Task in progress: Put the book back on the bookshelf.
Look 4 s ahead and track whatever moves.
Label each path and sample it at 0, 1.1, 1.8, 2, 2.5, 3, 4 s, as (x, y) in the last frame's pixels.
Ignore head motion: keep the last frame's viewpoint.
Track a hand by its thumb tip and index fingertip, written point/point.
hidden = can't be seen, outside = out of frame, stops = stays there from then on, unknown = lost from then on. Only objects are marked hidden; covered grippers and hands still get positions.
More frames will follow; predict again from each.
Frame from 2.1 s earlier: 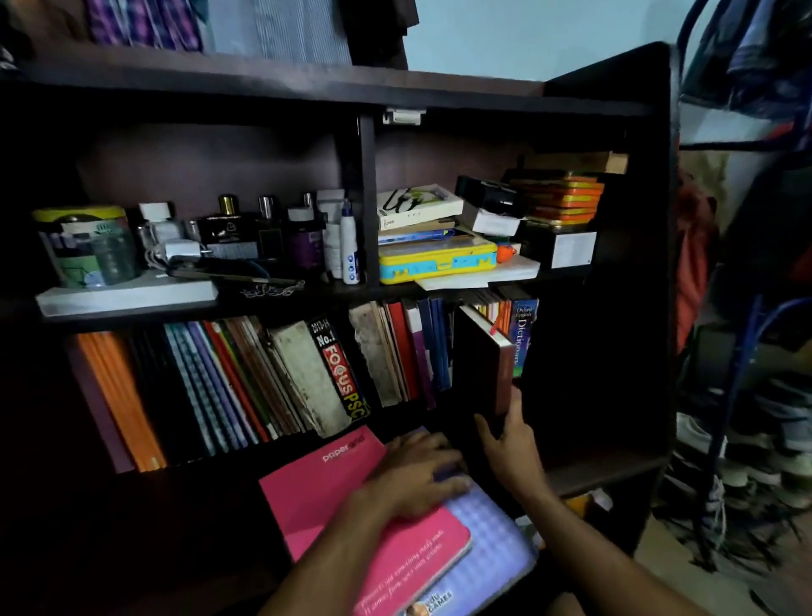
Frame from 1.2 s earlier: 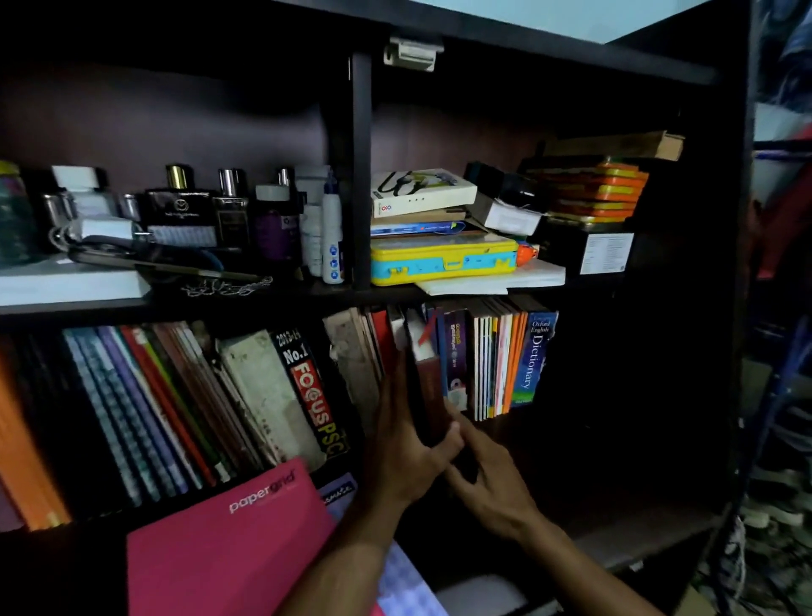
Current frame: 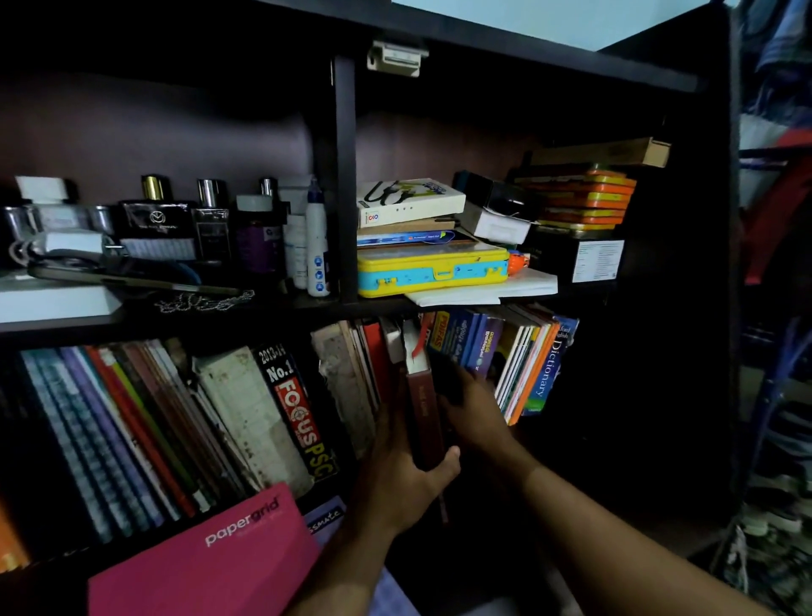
dark brown hardcover diary: (422, 400) (446, 404) (425, 388) (432, 378) (418, 365) (424, 375) (424, 375)
pink Papergrid notebook: (209, 565) (209, 565) (209, 565) (209, 565) (209, 565) (209, 565) outside
left hand: (461, 450)/(417, 385) (485, 482)/(420, 374) (458, 442)/(408, 377) (448, 433)/(411, 386) (437, 442)/(432, 437) (419, 412)/(431, 418) outside
right hand: (437, 393)/(442, 357) (446, 388)/(434, 393) (453, 477)/(443, 429) (440, 469)/(447, 422) (429, 422)/(426, 414) outside/(373, 535) outside/(170, 535)

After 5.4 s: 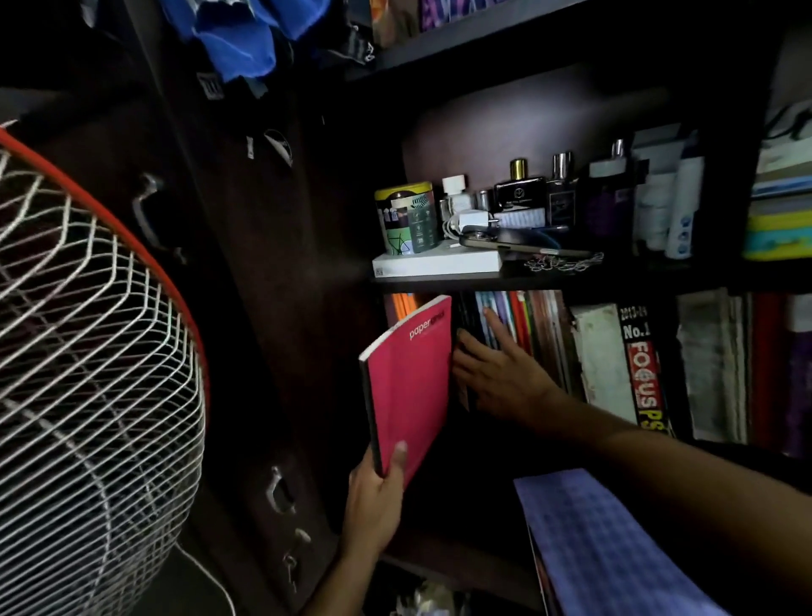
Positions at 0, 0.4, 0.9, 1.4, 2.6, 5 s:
pink Papergrid notebook: (410, 387) (401, 394) (386, 392) (413, 366) (420, 368) hidden
bunch of thin red, green and brown notebooks: (543, 333) (543, 333) (543, 333) (543, 333) (568, 327) (528, 346)
left hand: (402, 441)/(394, 431) (411, 427)/(395, 432) (411, 425)/(398, 425) (450, 401)/(435, 395) (407, 365)/(451, 358) (497, 332)/(435, 321)
right hand: (474, 385)/(461, 356) (471, 411)/(459, 370) (465, 404)/(461, 369) (465, 405)/(463, 372) (506, 364)/(510, 320) (528, 326)/(537, 337)

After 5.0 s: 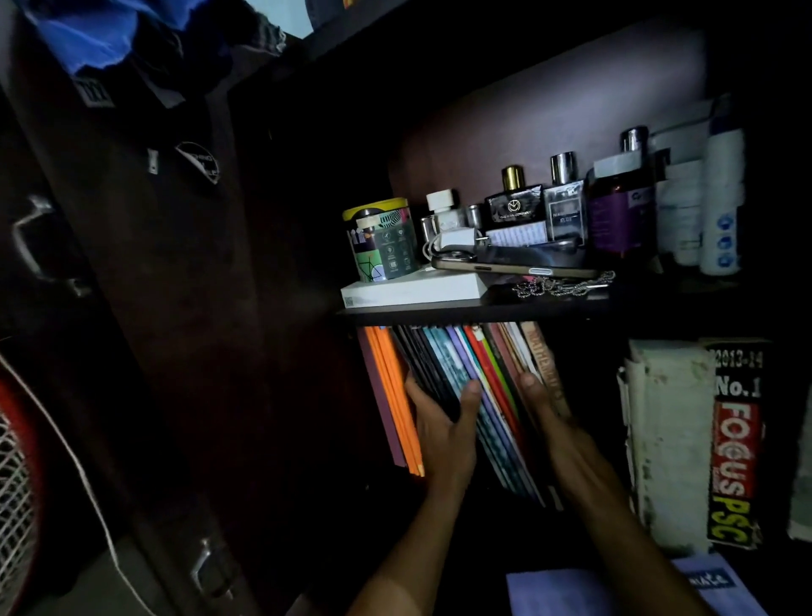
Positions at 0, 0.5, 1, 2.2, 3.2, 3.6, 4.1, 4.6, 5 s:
purple checked Classmate notebook: (609, 591) (609, 591) (609, 591) outside (362, 464) (384, 465) (419, 469) (430, 449) (457, 423)
bunch of thin red, green and brown notebooks: (518, 394) (510, 393) (502, 391) (475, 385) (475, 385) (489, 391) (551, 375) (557, 402) (532, 424)
left hand: (480, 374)/(416, 358) (456, 382)/(388, 362) (458, 382)/(404, 347) (457, 467)/(451, 479) (377, 535)/(385, 540) (392, 546)/(397, 549) (432, 547)/(425, 564) (469, 568)/(457, 539) (490, 522)/(464, 506)

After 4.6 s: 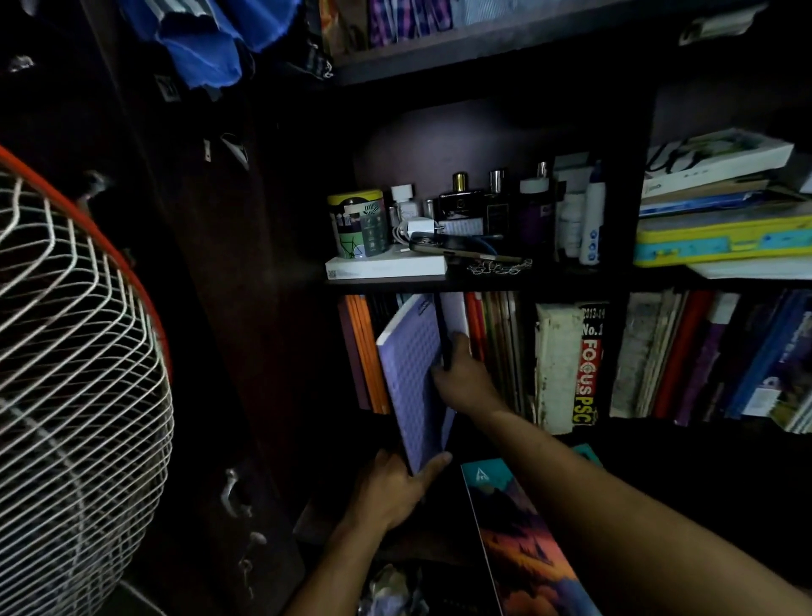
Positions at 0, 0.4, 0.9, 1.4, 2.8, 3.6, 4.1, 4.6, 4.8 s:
purple checked Classmate notebook: (415, 381) (428, 365) (433, 358) (428, 348) (432, 321) stops
teal notebook with mountain artwork: (527, 546) (527, 546) (527, 546) (527, 546) (379, 397) (412, 401) (420, 410) (445, 407) (444, 408)
left hand: (445, 452)/(424, 446) (446, 432)/(422, 428) (446, 418)/(429, 391) (450, 399)/(442, 419) (388, 442)/(357, 420) (437, 456)/(443, 457) (466, 460)/(477, 450) (492, 448)/(483, 414) (488, 448)/(479, 418)
right hand: (436, 359)/(448, 332) (425, 418)/(432, 381) (454, 446)/(451, 424) (462, 457)/(462, 440) (435, 416)/(440, 380) (460, 412)/(462, 368) (472, 411)/(458, 376) (483, 409)/(464, 378) (481, 411)/(459, 381)

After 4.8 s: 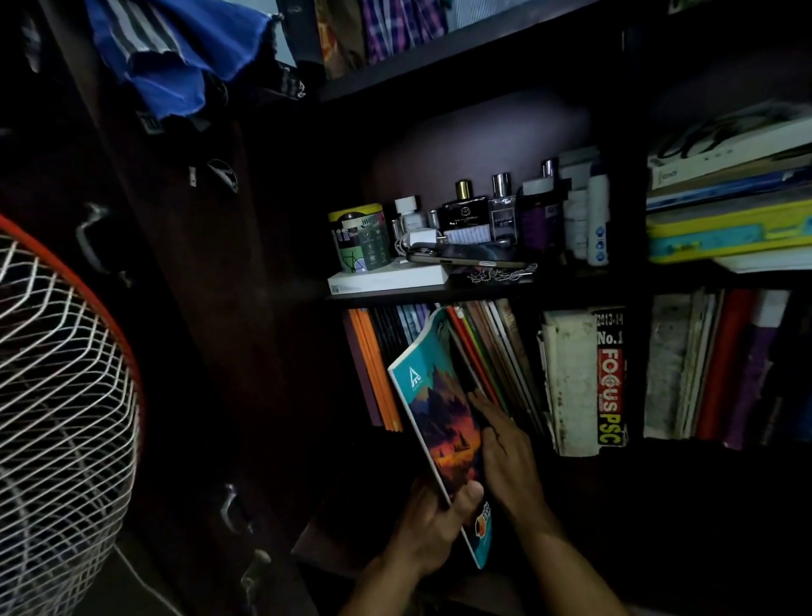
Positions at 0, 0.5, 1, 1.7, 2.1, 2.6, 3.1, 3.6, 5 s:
teal notebook with mountain artwork: (444, 425) (453, 432) (468, 418) (448, 371) (454, 364) (444, 354) (453, 371) (443, 328) (453, 368)
bunch of thin red, green and brown notebooks: (499, 358) (494, 359) (497, 357) (491, 359) (492, 363) (482, 361) (477, 368) (474, 349) (481, 369)
left hand: (483, 470)/(481, 436) (489, 469)/(493, 432) (477, 399)/(513, 394) (469, 398)/(432, 378) (475, 394)/(459, 384) (458, 395)/(441, 374) (457, 395)/(430, 370) (489, 373)/(448, 341) (449, 408)/(395, 371)
right hand: (488, 429)/(466, 396) (491, 425)/(468, 395) (488, 407)/(480, 391) (494, 431)/(534, 384) (493, 430)/(524, 397) (494, 425)/(515, 398) (502, 419)/(517, 390) (503, 417)/(512, 391) (501, 460)/(507, 400)

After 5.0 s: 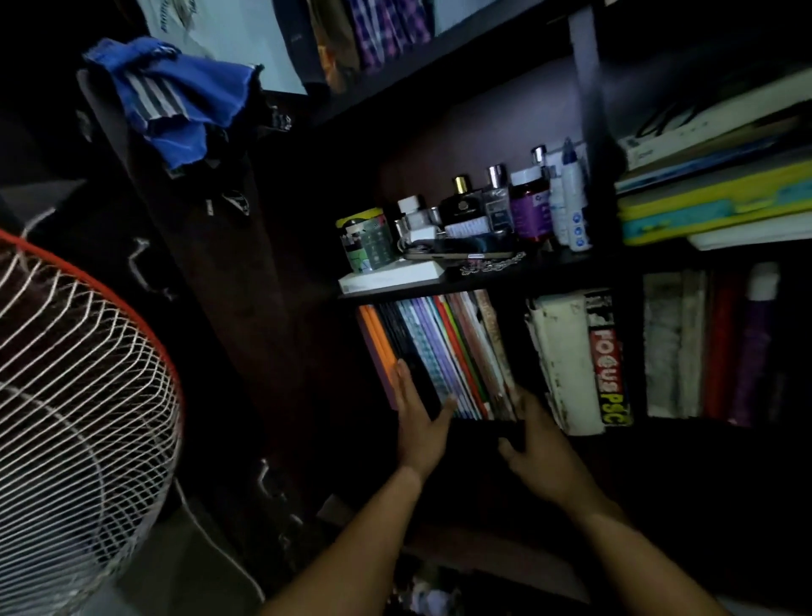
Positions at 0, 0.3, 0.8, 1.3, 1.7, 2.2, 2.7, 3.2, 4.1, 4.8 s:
left hand: (454, 393)/(404, 361) (622, 476)/(596, 431) unknown
right hand: (501, 440)/(508, 384) (630, 508)/(628, 469) unknown

